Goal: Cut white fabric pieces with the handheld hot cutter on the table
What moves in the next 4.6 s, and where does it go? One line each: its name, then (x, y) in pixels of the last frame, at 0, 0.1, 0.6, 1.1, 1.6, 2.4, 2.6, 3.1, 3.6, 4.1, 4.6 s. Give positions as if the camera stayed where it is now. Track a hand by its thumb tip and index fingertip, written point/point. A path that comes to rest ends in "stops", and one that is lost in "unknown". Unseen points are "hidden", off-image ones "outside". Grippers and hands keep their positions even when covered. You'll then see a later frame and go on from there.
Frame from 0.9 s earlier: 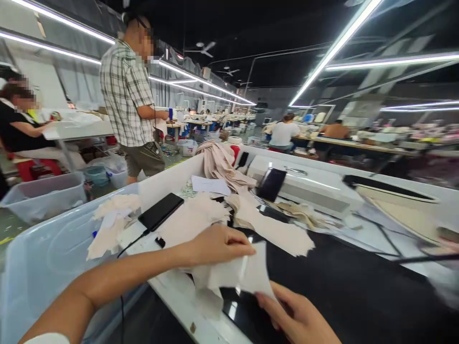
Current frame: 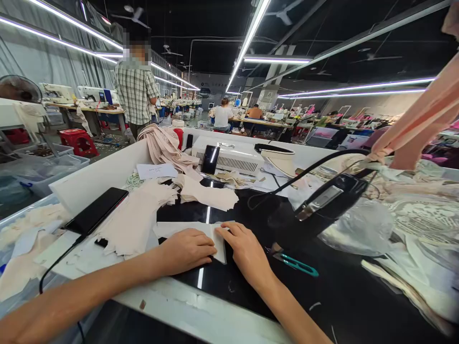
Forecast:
white fabric piece: (201, 232) (202, 233) (202, 240) (198, 241) stops
black handheld hot cutter: (326, 207) (326, 207) (326, 207) (326, 207) (317, 205) (295, 235) (293, 235) stops
left hand: (212, 259)/(215, 253) (212, 262)/(216, 257) (210, 273)/(214, 270) (222, 282)/(215, 285) (221, 277)/(218, 283) (219, 276)/(223, 281) (219, 277)/(224, 282) (220, 272)/(221, 272) (216, 271)/(222, 277) (217, 279)/(222, 283) (216, 279)/(220, 283)
right hand: (241, 242)/(215, 229) (242, 243)/(218, 232) (246, 247)/(221, 231) (295, 234)/(377, 207) (275, 210)/(291, 205) (256, 237)/(275, 222) (257, 239)/(276, 225) (254, 237)/(275, 223) stops

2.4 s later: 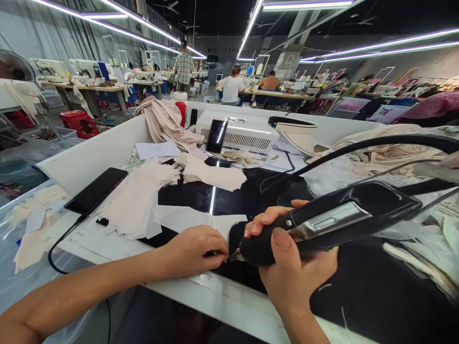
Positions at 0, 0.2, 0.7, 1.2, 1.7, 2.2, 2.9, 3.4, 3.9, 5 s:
black handheld hot cutter: (330, 222) (329, 222) (326, 220) (324, 221) (326, 221) (327, 221) (314, 219) (308, 218) (306, 218) (310, 230)
left hand: (222, 255)/(227, 259) (223, 256)/(227, 260) (224, 251)/(225, 251) (220, 249)/(226, 255) (221, 258)/(226, 261) (220, 257)/(224, 261) (220, 257)/(225, 260) (219, 257)/(224, 261) (219, 258)/(224, 261) (215, 262)/(222, 260)
right hand: (269, 220)/(294, 203) (270, 223)/(295, 206) (266, 221)/(293, 204) (266, 219)/(293, 205) (266, 219)/(294, 205) (267, 219)/(293, 204) (263, 215)/(287, 210) (259, 216)/(285, 209) (258, 215)/(281, 210) (259, 226)/(286, 216)

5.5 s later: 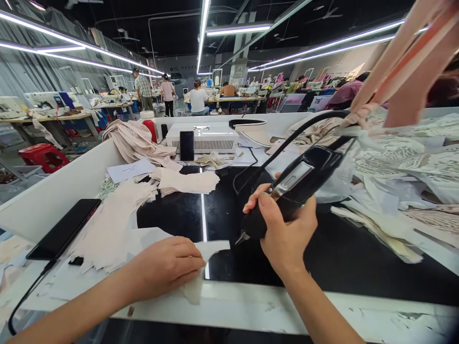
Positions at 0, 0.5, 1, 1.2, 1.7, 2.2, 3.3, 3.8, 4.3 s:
white fabric piece: (195, 256) (159, 244) stops
black handheld hot cutter: (293, 187) (275, 184) (275, 189) (280, 186) (275, 192) (276, 192) (279, 200) (287, 198) (278, 189)
left hand: (199, 272)/(206, 269) (217, 245)/(222, 244) (218, 247)/(221, 250) (217, 247)/(220, 250) (219, 247)/(221, 250) (218, 247)/(220, 250) (215, 253)/(216, 257) (209, 252)/(213, 259) (207, 254)/(213, 259)
right hand: (256, 187)/(273, 191) (244, 190)/(257, 190) (244, 192)/(258, 194) (247, 192)/(263, 189) (243, 195)/(258, 196) (244, 196)/(258, 197) (245, 203)/(262, 197) (248, 204)/(267, 191) (243, 194)/(261, 181)

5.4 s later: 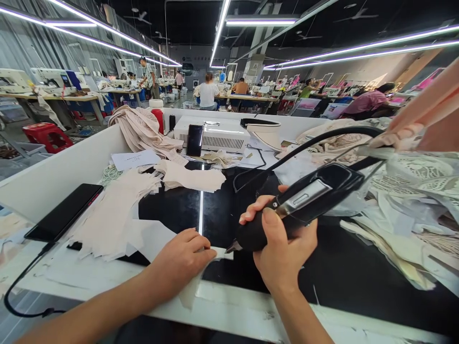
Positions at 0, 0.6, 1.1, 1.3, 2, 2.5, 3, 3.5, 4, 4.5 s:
white fabric piece: (159, 239) (159, 239) (160, 240) (160, 240) (168, 237) (172, 242) (172, 244) (172, 243) (170, 239) (170, 236)
black handheld hot cutter: (301, 203) (286, 207) (299, 208) (298, 208) (315, 222) (317, 223) (290, 204) (279, 200) (266, 203) (268, 206)
left hand: (207, 251)/(215, 257) (208, 251)/(217, 255) (208, 251)/(216, 255) (201, 250)/(212, 248) (189, 256)/(200, 261) (219, 300)/(216, 258) (222, 307)/(216, 258) (217, 310)/(216, 261) (213, 302)/(214, 265) (205, 283)/(207, 259)
right hand: (259, 204)/(278, 189) (247, 210)/(265, 197) (259, 209)/(279, 193) (256, 210)/(278, 196) (257, 219)/(289, 208) (261, 219)/(290, 210) (248, 205)/(269, 190) (239, 203)/(257, 191) (228, 206)/(246, 203) (226, 211)/(246, 205)

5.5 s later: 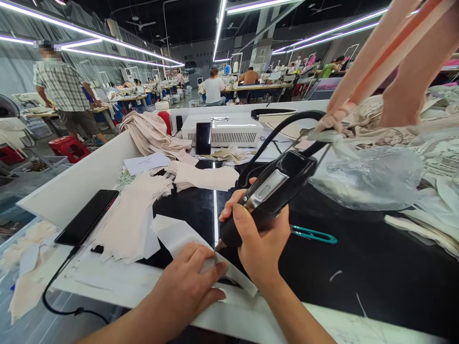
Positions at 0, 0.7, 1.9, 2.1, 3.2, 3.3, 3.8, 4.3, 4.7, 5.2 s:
white fabric piece: (185, 238) (208, 248) (202, 250) (201, 246) (201, 240) (201, 240) (201, 238) (201, 237) (200, 236) (203, 260)
black handheld hot cutter: (268, 195) (339, 207) (336, 220) (335, 219) (345, 221) (347, 220) (344, 209) (319, 203) (312, 198) (327, 214)
left hand: (222, 290)/(226, 265) (198, 251)/(203, 242) (238, 286)/(242, 286) (235, 282)/(239, 279) (231, 277)/(235, 269) (230, 278)/(236, 268) (227, 280)/(234, 268) (227, 279)/(234, 269) (226, 278)/(234, 269) (241, 321)/(243, 287)
right hand: (230, 201)/(251, 188) (277, 211)/(300, 191) (276, 222)/(302, 202) (277, 223)/(300, 203) (279, 223)/(297, 200) (279, 223)/(299, 201) (275, 211)/(302, 193) (268, 207)/(288, 190) (261, 200)/(284, 184) (267, 219)/(284, 197)

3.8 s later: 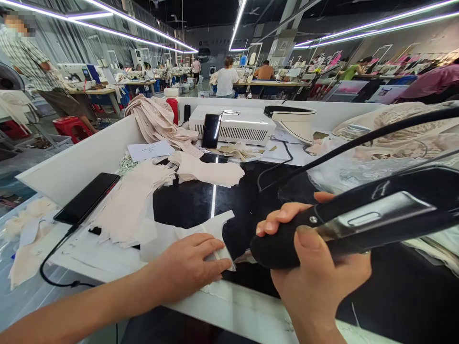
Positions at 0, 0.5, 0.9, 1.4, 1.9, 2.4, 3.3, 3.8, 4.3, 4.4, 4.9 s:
white fabric piece: (199, 230) (199, 229) (198, 229) (199, 252) (202, 265) (200, 264) (204, 269) (203, 270) (204, 270) (202, 267) (199, 262)
black handheld hot cutter: (369, 219) (338, 209) (331, 203) (347, 222) (341, 227) (338, 227) (327, 226) (308, 213) (299, 204) stops
left hand: (221, 273)/(230, 263) (221, 272)/(229, 263) (221, 271)/(229, 264) (231, 313)/(236, 282) (199, 241)/(218, 246) (198, 242)/(213, 244) (195, 249)/(220, 259) (197, 250)/(224, 260) (196, 250)/(221, 257) (191, 247)/(217, 252) (194, 229)/(218, 241)
right hand: (287, 213)/(318, 196) (278, 207)/(302, 192) (271, 199)/(299, 185) (276, 220)/(297, 199) (279, 225)/(301, 205) (272, 224)/(290, 221) (267, 224)/(288, 215) (258, 211)/(275, 205) (251, 204)/(271, 198) stops

